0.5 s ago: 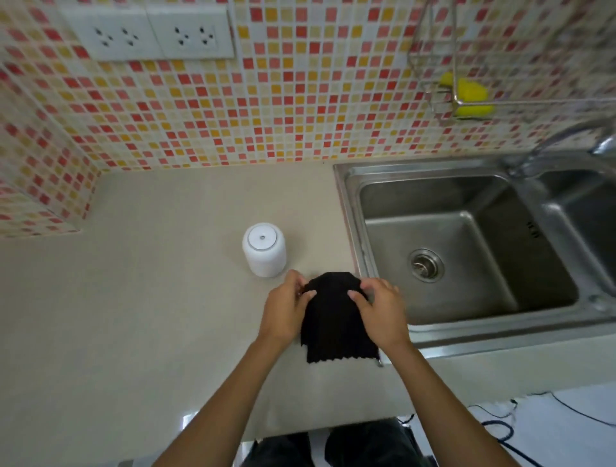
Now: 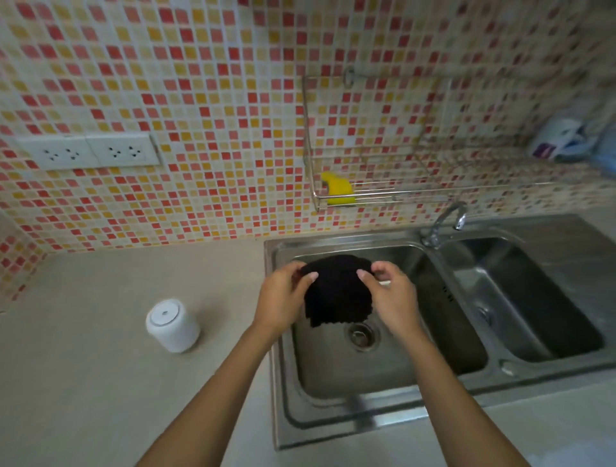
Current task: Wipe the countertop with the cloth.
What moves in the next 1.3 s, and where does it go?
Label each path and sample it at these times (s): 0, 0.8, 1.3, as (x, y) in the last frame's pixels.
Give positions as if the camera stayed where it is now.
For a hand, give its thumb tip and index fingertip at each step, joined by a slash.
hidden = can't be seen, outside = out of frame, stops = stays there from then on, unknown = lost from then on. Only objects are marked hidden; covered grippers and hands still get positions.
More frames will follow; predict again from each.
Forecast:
black cloth: (338, 289) (399, 175) (391, 187)
left hand: (315, 272)/(314, 270) (379, 151)/(367, 155) (390, 171)/(374, 157)
right hand: (360, 272)/(367, 271) (407, 151)/(420, 162) (399, 176)/(394, 162)

